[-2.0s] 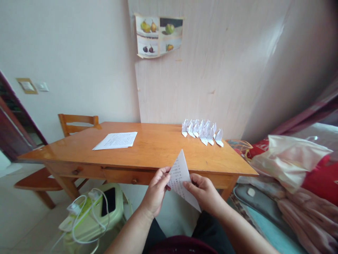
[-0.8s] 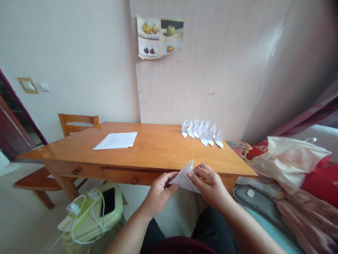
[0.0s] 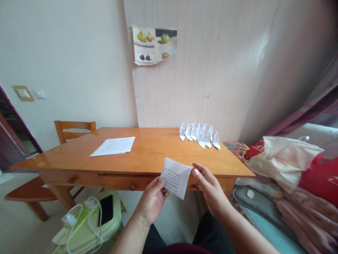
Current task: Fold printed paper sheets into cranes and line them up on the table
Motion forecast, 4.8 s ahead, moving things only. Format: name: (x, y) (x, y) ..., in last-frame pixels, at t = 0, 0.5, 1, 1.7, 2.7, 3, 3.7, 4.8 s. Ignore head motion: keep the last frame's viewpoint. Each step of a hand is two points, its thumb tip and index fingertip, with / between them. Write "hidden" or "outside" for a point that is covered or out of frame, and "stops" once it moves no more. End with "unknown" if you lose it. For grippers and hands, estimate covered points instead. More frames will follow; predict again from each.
folded printed paper: (176, 178) (176, 178) (174, 177) (171, 179) (179, 185) (181, 184) (180, 182) (184, 195)
left hand: (165, 179)/(166, 180) (168, 182)/(168, 181) (169, 184)/(171, 181) (169, 186)/(172, 183) (171, 188)/(174, 187) (171, 189)/(173, 189) (166, 178)/(169, 180) (172, 185)/(174, 185)
right hand: (195, 170)/(192, 164) (183, 178)/(179, 177) (181, 183)/(180, 181) (177, 193)/(176, 184) (183, 180)/(185, 185) (189, 175)/(186, 181) (193, 180)/(194, 185) (193, 177)/(190, 179)

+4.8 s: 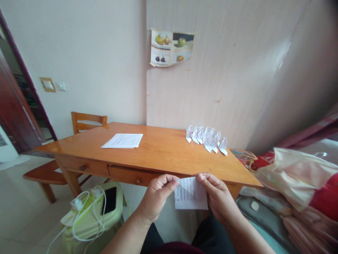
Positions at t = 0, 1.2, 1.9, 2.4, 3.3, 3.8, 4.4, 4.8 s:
folded printed paper: (190, 193) (184, 161) stops
left hand: (179, 182)/(181, 183) (174, 166)/(180, 166) (174, 168)/(179, 166) (173, 171)/(179, 169) (182, 165)/(187, 165) stops
right hand: (200, 177)/(196, 179) (193, 169)/(189, 167) (192, 174)/(189, 171) (193, 174)/(190, 169) (194, 175)/(190, 168) (194, 174)/(189, 168) (188, 168)/(183, 161) (190, 169)/(186, 161)

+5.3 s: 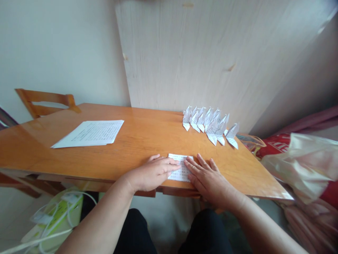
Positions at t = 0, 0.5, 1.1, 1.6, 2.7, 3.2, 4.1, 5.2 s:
left hand: (170, 171)/(182, 168) (172, 174)/(182, 170) (171, 174)/(182, 171) (172, 175)/(182, 172) (170, 174)/(181, 170) (169, 175)/(176, 161) (167, 172)/(176, 160) (164, 163)/(170, 159)
right hand: (192, 177)/(184, 163) (192, 179)/(183, 165) (190, 184)/(184, 171) (186, 194)/(181, 181) (186, 177)/(184, 163) (186, 177)/(184, 163) (208, 160)/(200, 156) (212, 160)/(206, 156)

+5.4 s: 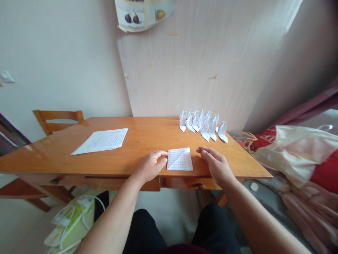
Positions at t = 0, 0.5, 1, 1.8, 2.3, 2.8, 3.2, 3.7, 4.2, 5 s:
folded printed paper: (180, 159) (180, 159) (181, 165) (179, 151) (179, 155) (176, 154) stops
left hand: (166, 159)/(170, 157) (181, 171)/(180, 159) (185, 179)/(190, 172) (169, 147)/(176, 144) (177, 153)/(175, 150) (172, 159)/(176, 154) (167, 158)/(173, 152) (166, 162)/(173, 152) (167, 162)/(173, 155) (171, 161)/(173, 160)
right hand: (204, 151)/(199, 149) (203, 150)/(199, 149) (202, 150)/(198, 149) (203, 150)/(198, 149) (201, 151)/(198, 150) (199, 153)/(197, 151) (193, 162)/(188, 155) (188, 161)/(183, 154) (185, 160)/(179, 157) (181, 160)/(179, 161)

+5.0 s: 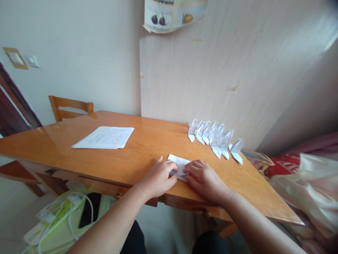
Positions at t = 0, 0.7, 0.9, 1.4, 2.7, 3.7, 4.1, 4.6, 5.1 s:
left hand: (176, 175)/(179, 174) (169, 173)/(177, 163) (162, 169)/(169, 165) (160, 169)/(166, 168) (164, 170)/(168, 164) stops
right hand: (187, 177)/(185, 176) (184, 177)/(178, 172) (184, 178)/(178, 171) (184, 178)/(179, 172) (185, 166)/(187, 173) (185, 167)/(189, 174) (186, 167)/(191, 174) (186, 170)/(187, 171) (184, 167)/(190, 174)

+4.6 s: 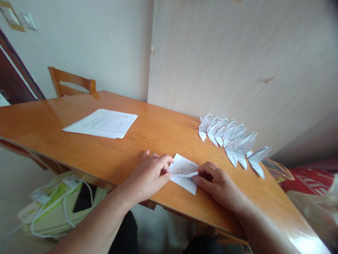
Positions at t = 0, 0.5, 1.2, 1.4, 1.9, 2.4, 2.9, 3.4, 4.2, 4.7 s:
left hand: (169, 174)/(174, 167) (169, 174)/(174, 166) (170, 172)/(176, 165) (170, 172)/(176, 164) (169, 172)/(175, 167) (169, 171)/(174, 168) (169, 172)/(174, 168) (165, 163)/(171, 161) (167, 165)/(170, 170) (164, 162)/(169, 161)

